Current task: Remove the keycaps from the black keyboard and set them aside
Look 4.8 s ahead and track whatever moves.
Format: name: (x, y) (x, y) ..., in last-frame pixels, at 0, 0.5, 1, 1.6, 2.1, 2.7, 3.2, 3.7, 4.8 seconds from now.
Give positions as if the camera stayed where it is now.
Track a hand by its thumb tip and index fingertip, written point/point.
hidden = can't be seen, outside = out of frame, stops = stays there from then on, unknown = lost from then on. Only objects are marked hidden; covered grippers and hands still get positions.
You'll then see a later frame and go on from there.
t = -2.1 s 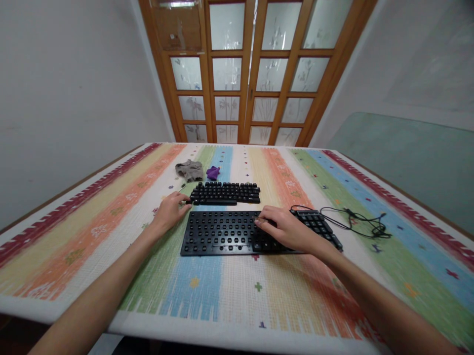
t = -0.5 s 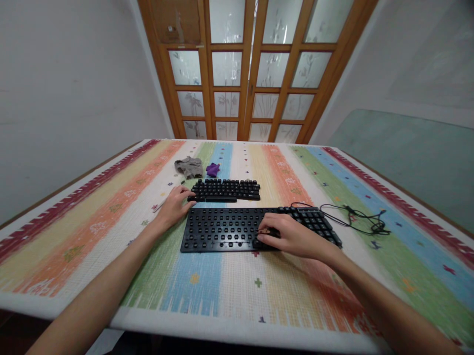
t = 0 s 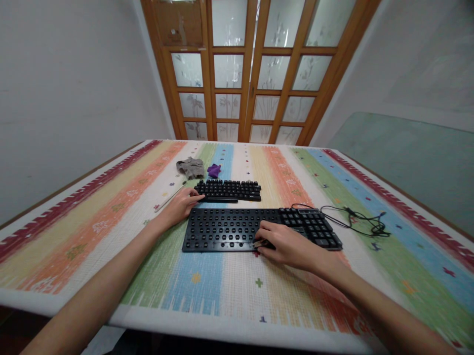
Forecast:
wire keycap puller: (260, 244) (256, 249) (253, 246) (258, 232) (245, 200) (245, 199) (256, 186) (282, 215) (283, 231)
black keycap: hidden hidden hidden (256, 234) (242, 202) stops
left hand: (197, 203)/(206, 199) (196, 203)/(207, 200) (195, 202)/(205, 195) (221, 213)/(229, 210) (217, 219)/(222, 218) (217, 222)/(224, 221) (219, 224)/(226, 223) (246, 239)/(254, 236) (261, 250)/(264, 239)
right hand: (262, 247)/(258, 246) (261, 244)/(259, 246) (261, 246)/(257, 245) (262, 234)/(256, 231) (246, 204)/(247, 203) (245, 202)/(244, 203) (252, 188)/(250, 194) (278, 217)/(279, 224) (281, 236)/(274, 237)

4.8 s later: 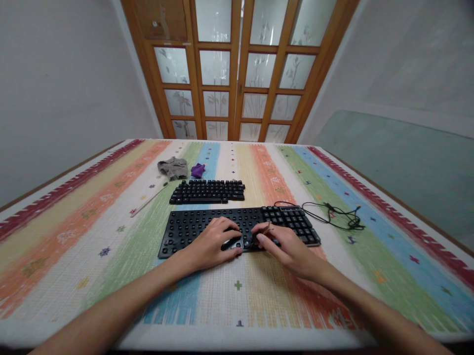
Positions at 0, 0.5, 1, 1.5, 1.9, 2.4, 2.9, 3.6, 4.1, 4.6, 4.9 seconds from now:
wire keycap puller: (261, 232) (248, 214) (257, 214) (270, 218) (273, 228) (262, 232) (260, 219) stops
black keycap: hidden hidden hidden (241, 226) (238, 204) (236, 202) (234, 202) (232, 200) (233, 200) hidden hidden
left hand: (241, 252)/(244, 240) (241, 252)/(243, 240) (247, 249)/(246, 243) (241, 227)/(238, 226) (237, 207)/(236, 205) (234, 204)/(235, 203) (232, 205)/(235, 201) (231, 203)/(233, 203) (231, 204)/(236, 201) (232, 203)/(237, 204) (232, 204)/(236, 205)
right hand: (259, 237)/(253, 238) (244, 214)/(246, 224) (254, 216)/(255, 227) (271, 218)/(265, 224) (272, 227)/(271, 236) (257, 241)/(257, 243) (257, 221)/(257, 231) stops

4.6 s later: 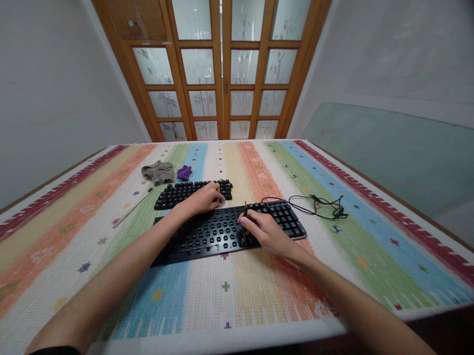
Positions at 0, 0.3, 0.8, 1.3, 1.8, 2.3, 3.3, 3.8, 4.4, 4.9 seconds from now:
left hand: (220, 204)/(225, 204) (219, 204)/(224, 206) (219, 205)/(227, 206) (225, 202)/(231, 197) (227, 196)/(227, 199) (226, 198)/(227, 199) (219, 204)/(224, 204) (218, 204)/(225, 201) (242, 248)/(245, 234) (237, 238)/(237, 236)

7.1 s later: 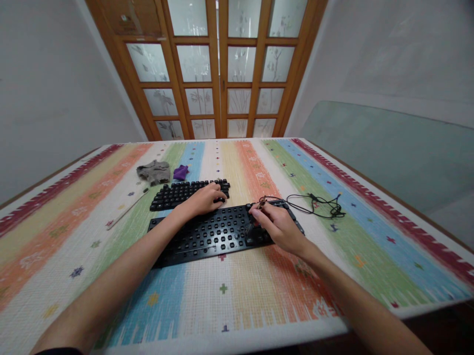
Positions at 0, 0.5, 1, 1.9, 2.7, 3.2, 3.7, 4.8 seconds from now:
wire keycap puller: (258, 209) (259, 209) (261, 210) (267, 227) (253, 217) (253, 210) (261, 213) (266, 205)
black keycap: hidden hidden hidden hidden (249, 242) (250, 241) (250, 238) (230, 200)
left hand: (222, 203)/(226, 203) (221, 203)/(226, 203) (221, 203)/(226, 203) (231, 209)/(233, 205) (236, 248)/(238, 233) (240, 248)/(241, 233) (255, 249)/(254, 232) (231, 204)/(234, 203)
right hand: (253, 211)/(251, 217) (256, 212)/(253, 219) (258, 212)/(258, 221) (261, 233)/(261, 232) (247, 218)/(248, 227) (249, 207)/(250, 220) (260, 210)/(255, 221) (263, 204)/(260, 215)

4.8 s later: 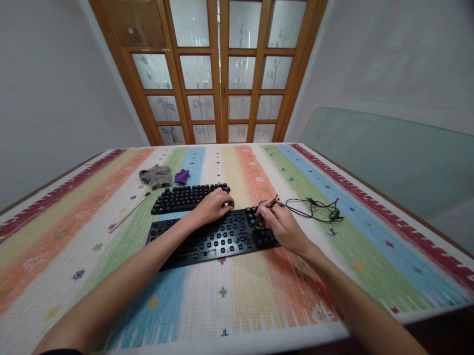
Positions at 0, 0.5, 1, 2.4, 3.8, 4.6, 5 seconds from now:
black keyboard: (223, 234) (223, 234) (223, 234) (226, 235) (217, 244) stops
wire keycap puller: (265, 209) (267, 209) (268, 208) (287, 197) (258, 210) (254, 208) (258, 207)
left hand: (231, 208)/(234, 207) (229, 206)/(230, 206) (227, 205)/(228, 204) (241, 261)/(242, 220) (228, 275)/(234, 227) unknown
right hand: (261, 207)/(259, 219) (263, 209)/(259, 218) (264, 208)/(260, 218) (285, 193)/(283, 194) (257, 207)/(252, 211) (255, 205)/(249, 208) (259, 205)/(255, 211)

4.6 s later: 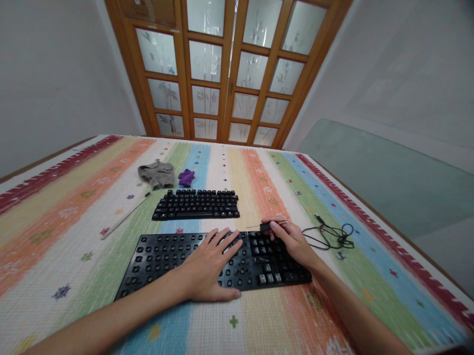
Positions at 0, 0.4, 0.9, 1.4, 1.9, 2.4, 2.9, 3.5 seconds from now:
wire keycap puller: (269, 226) (274, 226) (268, 227) (257, 214) (270, 212) (286, 215) (294, 210) (280, 219)
black keycap: hidden hidden (253, 236) (255, 233) (258, 234) (267, 228) (253, 190) (244, 192)
right hand: (271, 224)/(262, 224) (277, 224)/(268, 228) (265, 227)/(260, 229) (251, 213)/(252, 222) (270, 206)/(261, 215) (289, 210)/(274, 219) (298, 204)/(282, 210) (280, 216)/(270, 221)

